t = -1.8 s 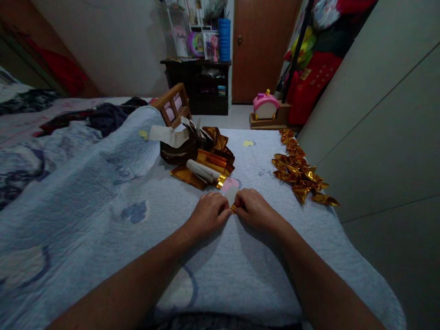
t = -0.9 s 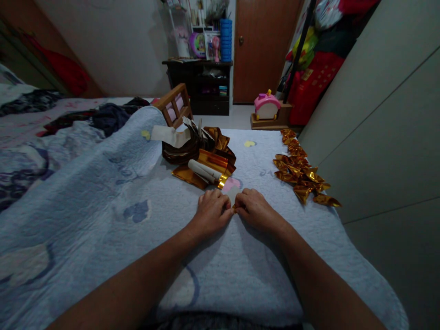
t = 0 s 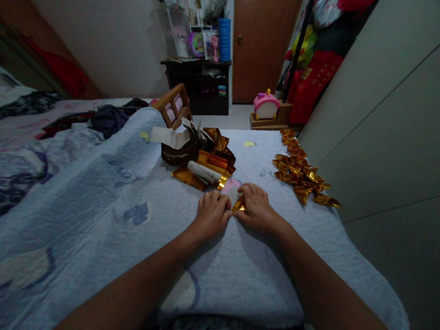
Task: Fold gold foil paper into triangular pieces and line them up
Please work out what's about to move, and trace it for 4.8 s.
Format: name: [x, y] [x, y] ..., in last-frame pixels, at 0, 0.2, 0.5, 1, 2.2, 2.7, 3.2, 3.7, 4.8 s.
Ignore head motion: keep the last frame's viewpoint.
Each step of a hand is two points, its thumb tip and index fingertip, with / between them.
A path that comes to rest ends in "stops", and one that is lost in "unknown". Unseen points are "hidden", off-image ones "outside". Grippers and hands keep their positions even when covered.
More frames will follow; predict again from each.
left hand: [231, 212]/[229, 209] [230, 212]/[229, 209] [229, 212]/[230, 210] [230, 212]/[233, 212] [237, 215]/[236, 211] [229, 203]/[230, 207] [228, 204]/[230, 205] [226, 200]/[230, 202] [225, 205]/[229, 207]
right hand: [235, 210]/[236, 195] [234, 211]/[236, 192] [240, 211]/[235, 190] [244, 209]/[241, 199] [249, 201]/[244, 194] [243, 196]/[243, 191] [243, 201]/[235, 194] [244, 196]/[244, 191] [239, 204]/[235, 207]

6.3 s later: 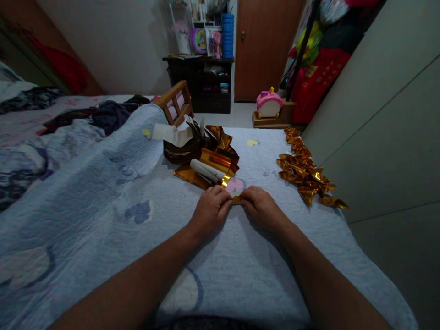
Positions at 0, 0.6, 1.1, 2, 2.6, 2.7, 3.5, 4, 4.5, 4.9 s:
small gold foil paper sheet with white backing: [236, 200] [237, 201] [238, 197] [240, 199] [239, 207] [239, 207] [239, 209] [240, 211] stops
left hand: [230, 201]/[231, 203] [234, 203]/[233, 205] [235, 202]/[235, 204] [243, 211]/[242, 210] [236, 199]/[236, 202] [234, 197]/[234, 201] [235, 201]/[236, 201] [234, 207]/[240, 208] stops
right hand: [244, 201]/[241, 205] [244, 201]/[241, 204] [247, 198]/[241, 200] [243, 199]/[240, 198] [241, 201]/[238, 202] [240, 198]/[238, 201] [242, 200]/[239, 195] [246, 200]/[242, 201] stops

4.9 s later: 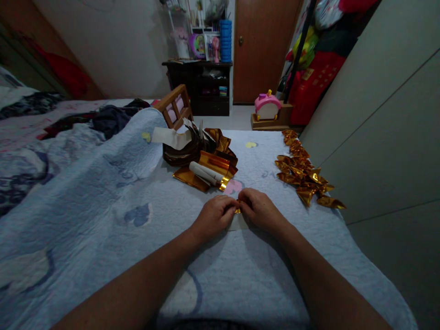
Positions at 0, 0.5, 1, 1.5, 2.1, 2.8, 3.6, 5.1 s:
small gold foil paper sheet with white backing: [238, 214] [238, 215] [239, 212] [239, 211] [240, 210] [235, 209] [232, 207] [237, 204]
left hand: [234, 209]/[240, 209] [235, 210]/[239, 212] [232, 207]/[238, 208] [236, 206]/[238, 203] [236, 211]/[239, 210] [228, 208]/[240, 208] [225, 206]/[235, 207] [232, 206]/[236, 205]
right hand: [242, 203]/[240, 205] [242, 205]/[239, 207] [244, 202]/[240, 203] [243, 201]/[241, 203] [242, 202]/[240, 208] [236, 223]/[236, 211] [243, 218]/[232, 209] [248, 201]/[243, 203]

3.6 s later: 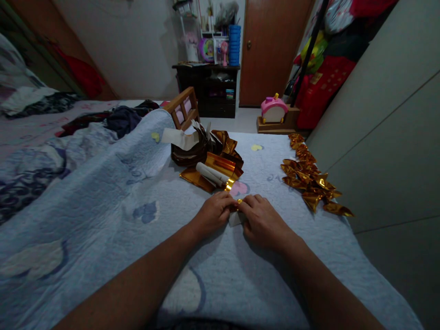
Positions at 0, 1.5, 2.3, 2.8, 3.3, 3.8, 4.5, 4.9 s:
right hand: [247, 220]/[236, 210] [253, 204]/[248, 206] [240, 212]/[232, 211] [243, 211]/[243, 216] [243, 210]/[243, 216] [244, 210]/[242, 214] stops

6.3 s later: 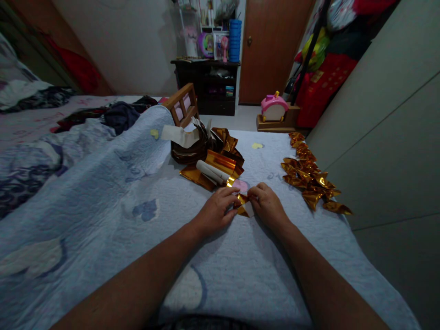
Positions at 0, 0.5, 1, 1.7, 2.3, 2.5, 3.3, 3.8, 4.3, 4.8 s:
left hand: [236, 210]/[241, 207] [239, 211]/[245, 210] [241, 211]/[246, 211] [243, 212]/[248, 211] [239, 213]/[248, 197] [240, 213]/[247, 198] [242, 213]/[249, 202] [243, 213]/[249, 201] stops
right hand: [251, 196]/[246, 199] [249, 197]/[251, 197] [257, 201]/[255, 202] [254, 201]/[247, 204] [252, 196]/[246, 194] [253, 195]/[251, 195] [253, 200]/[248, 199] [251, 202]/[247, 202] [250, 203]/[245, 204] [249, 204]/[243, 204]

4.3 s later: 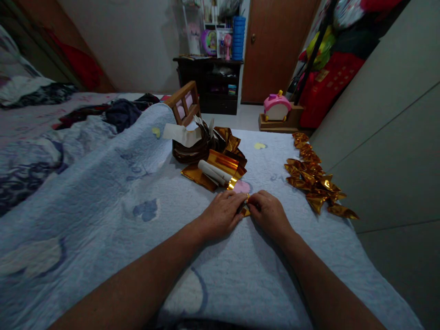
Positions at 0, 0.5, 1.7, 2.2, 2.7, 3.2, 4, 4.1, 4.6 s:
right hand: [252, 204]/[247, 206] [251, 205]/[245, 205] [253, 202]/[245, 198] [253, 206]/[247, 198] [253, 206]/[245, 199] [251, 207]/[246, 202] [252, 206]/[244, 201] [252, 206]/[244, 201] [259, 211]/[249, 211]

